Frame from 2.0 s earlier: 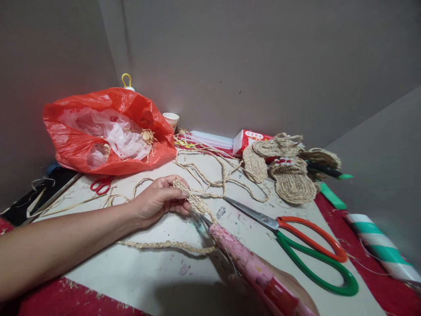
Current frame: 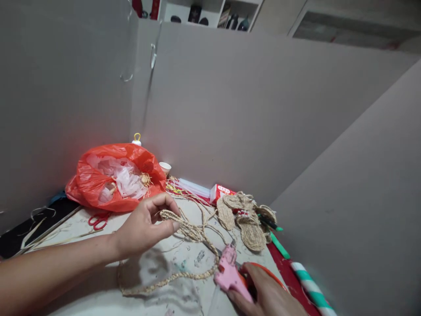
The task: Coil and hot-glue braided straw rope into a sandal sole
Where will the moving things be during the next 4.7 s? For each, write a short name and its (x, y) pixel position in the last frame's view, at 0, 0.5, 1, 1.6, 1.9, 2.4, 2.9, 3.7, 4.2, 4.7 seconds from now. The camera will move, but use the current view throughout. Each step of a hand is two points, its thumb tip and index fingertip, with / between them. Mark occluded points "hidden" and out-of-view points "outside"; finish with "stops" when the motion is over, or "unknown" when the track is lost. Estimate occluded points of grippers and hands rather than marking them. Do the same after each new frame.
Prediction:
coiled braided straw rope sole: (184, 226) (183, 236) (183, 233) (181, 234) (187, 240) (175, 252) (179, 245) (181, 251) (180, 250) (180, 243)
pink hot glue gun: (232, 275) (217, 275) stops
left hand: (180, 225)/(177, 218) (173, 232)/(174, 226) (180, 232)/(176, 219) (178, 231)/(174, 223) (178, 234)/(180, 225) (178, 269)/(187, 252) (176, 263)/(188, 241) (185, 274)/(195, 252) (186, 261)/(191, 247) (186, 253)/(187, 240)

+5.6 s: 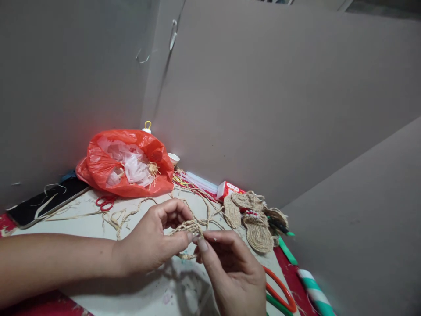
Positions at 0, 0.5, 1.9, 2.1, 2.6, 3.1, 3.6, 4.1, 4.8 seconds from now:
coiled braided straw rope sole: (185, 231) (185, 242) (189, 250) (187, 245) (195, 237) (199, 233) (196, 234) (191, 229) (187, 228)
left hand: (193, 235)/(190, 227) (195, 235)/(188, 223) (193, 234)/(186, 221) (193, 228)/(185, 216) (188, 208)/(188, 204) (184, 190)/(175, 196) (198, 218)/(190, 214) (193, 223)/(188, 211) (192, 225)/(193, 223)
right hand: (200, 241)/(201, 238) (201, 239)/(202, 236) (198, 240)/(194, 234) (193, 246)/(194, 228) (197, 237)/(199, 227) (204, 228)/(204, 218) (198, 228)/(197, 217) (195, 228)/(198, 219) (194, 224)/(193, 216)

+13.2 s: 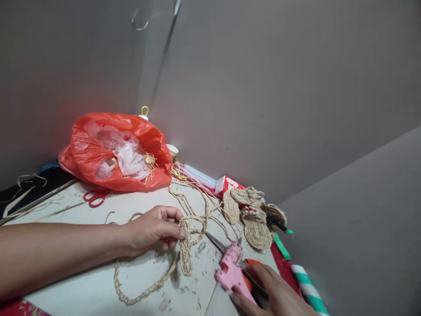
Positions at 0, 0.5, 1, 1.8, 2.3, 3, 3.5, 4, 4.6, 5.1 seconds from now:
coiled braided straw rope sole: (185, 247) (186, 264) (188, 263) (191, 259) (191, 250) (198, 250) (198, 250) (200, 263) (199, 264) (199, 267)
pink hot glue gun: (236, 276) (244, 272) stops
left hand: (189, 238)/(183, 229) (189, 258)/(187, 243) (191, 255)/(188, 243) (193, 251)/(187, 241) (193, 242)/(185, 232) (199, 259)/(198, 233) (202, 261)/(196, 234) (203, 269)/(197, 242) (200, 272)/(195, 244) (200, 273)/(195, 251)
right hand: (237, 283)/(245, 277) (209, 252)/(208, 239) (206, 265)/(205, 250) (202, 271)/(198, 248) (194, 267)/(197, 240) (200, 262)/(202, 242) (202, 265)/(201, 239) (205, 254)/(199, 246) (217, 263)/(214, 263) (216, 270)/(216, 268)

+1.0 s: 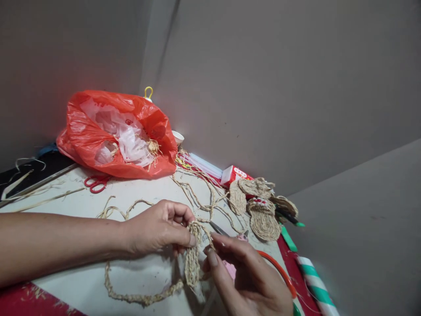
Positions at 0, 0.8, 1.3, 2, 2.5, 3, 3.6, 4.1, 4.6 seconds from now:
coiled braided straw rope sole: (193, 253) (196, 249) (196, 239) (203, 240) (204, 241) (206, 254) (206, 256) (206, 258) (200, 258)
left hand: (196, 246)/(193, 232) (199, 242)/(192, 230) (199, 233)/(189, 221) (206, 250)/(205, 222) (209, 253)/(203, 224) (211, 263)/(203, 232) (207, 265)/(201, 235) (207, 266)/(201, 241) (206, 267)/(199, 246)
right hand: (212, 256)/(211, 240) (207, 261)/(205, 239) (198, 257)/(203, 230) (205, 252)/(208, 232) (208, 256)/(207, 229) (212, 244)/(205, 237) (226, 256)/(221, 255) (225, 264)/(223, 260) (211, 269)/(208, 259)

